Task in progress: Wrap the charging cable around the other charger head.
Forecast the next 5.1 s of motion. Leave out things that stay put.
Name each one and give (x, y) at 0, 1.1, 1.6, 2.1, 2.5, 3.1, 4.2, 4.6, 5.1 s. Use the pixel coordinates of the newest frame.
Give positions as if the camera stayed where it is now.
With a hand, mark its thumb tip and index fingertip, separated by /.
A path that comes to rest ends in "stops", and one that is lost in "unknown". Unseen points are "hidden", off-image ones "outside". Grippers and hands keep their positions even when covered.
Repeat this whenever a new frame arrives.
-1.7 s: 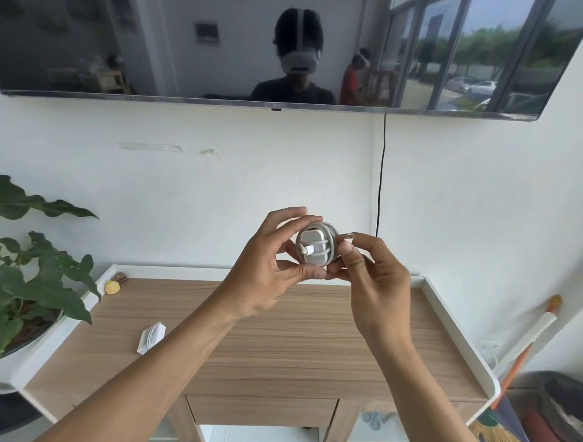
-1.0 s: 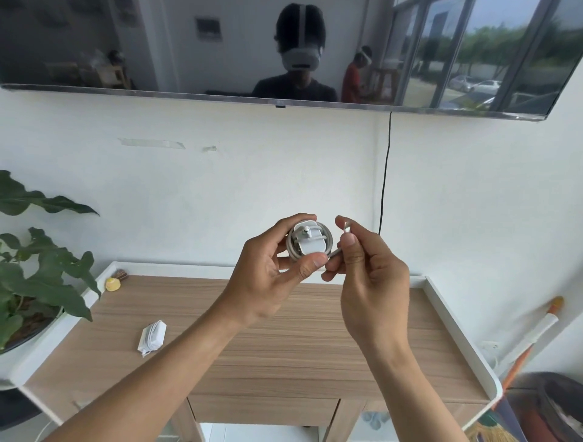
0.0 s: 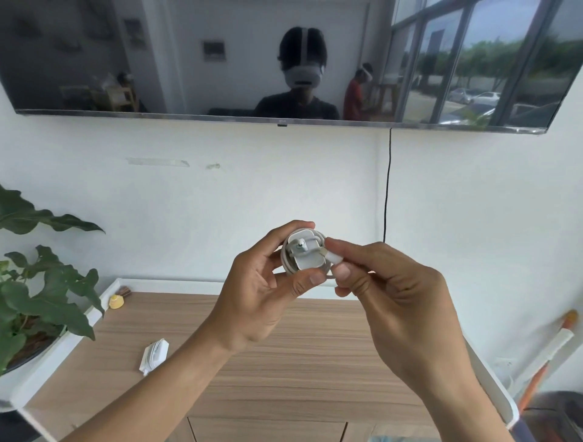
small white charger with thickly coiled cable: (305, 252) (303, 266) (300, 260) (295, 274) (281, 283) (257, 286) (198, 338) (199, 344) (197, 350)
left hand: (322, 272)/(314, 228) (316, 280)/(302, 239) (315, 272)/(299, 235) (311, 289)/(299, 250) (294, 282)/(286, 264) (249, 283)/(262, 281) (184, 343)/(183, 342) (185, 351)/(185, 347) (184, 352)/(186, 349)
right hand: (338, 268)/(323, 245) (320, 271)/(323, 277) (323, 273)/(316, 259) (309, 275)/(313, 271) (326, 271)/(311, 268) (262, 300)/(262, 286) (211, 337)/(205, 333) (207, 346)/(204, 338) (206, 350)/(205, 344)

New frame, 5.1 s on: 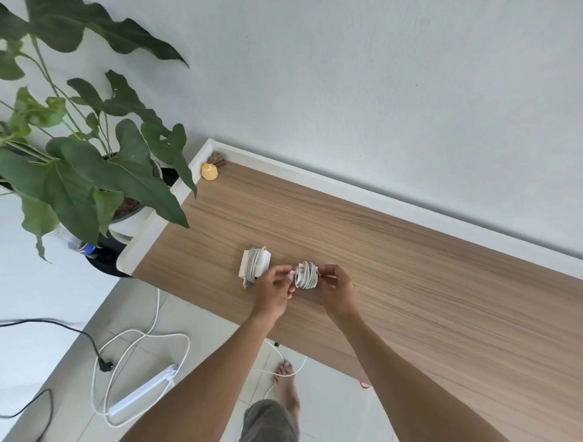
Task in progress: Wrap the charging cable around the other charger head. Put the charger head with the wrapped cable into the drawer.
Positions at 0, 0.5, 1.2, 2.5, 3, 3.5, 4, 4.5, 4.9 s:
white drawer with wooden front: (356, 366) (356, 366) (356, 366) (355, 410) outside outside outside stops
left hand: (290, 274)/(292, 269) (303, 291)/(310, 298) (317, 389)/(327, 400) (265, 381)/(264, 376) outside outside outside (275, 322)/(278, 317) (268, 287)/(241, 254)
right hand: (318, 280)/(317, 273) (350, 301)/(341, 302) (384, 416)/(388, 388) outside outside outside outside (332, 329)/(330, 328) (314, 296)/(322, 262)

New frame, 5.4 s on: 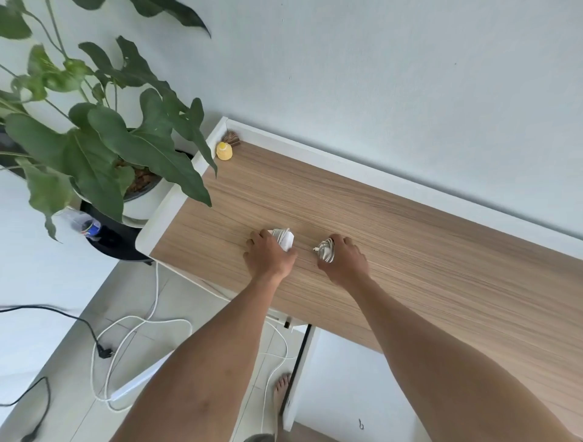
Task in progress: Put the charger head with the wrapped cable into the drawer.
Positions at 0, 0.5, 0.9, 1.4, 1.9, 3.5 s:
small white charger with thickly coiled cable: (326, 250) (377, 277) (462, 398) (438, 436) (397, 391) (418, 423)
larger white block charger wrapped in cable: (281, 240) (322, 264) (393, 366) (374, 399) (360, 375) (371, 397)
white drawer with wooden front: (355, 406) (355, 406) (355, 406) (355, 406) (355, 406) outside
left hand: (293, 249)/(265, 237) (334, 279)/(310, 254) (405, 391)/(386, 344) (376, 417)/(366, 380) (357, 394)/(353, 365) (297, 437)/(309, 438)
right hand: (317, 258)/(330, 239) (361, 286)/(378, 266) (442, 400)/(457, 383) (419, 440)/(437, 421) (383, 399)/(400, 384) outside

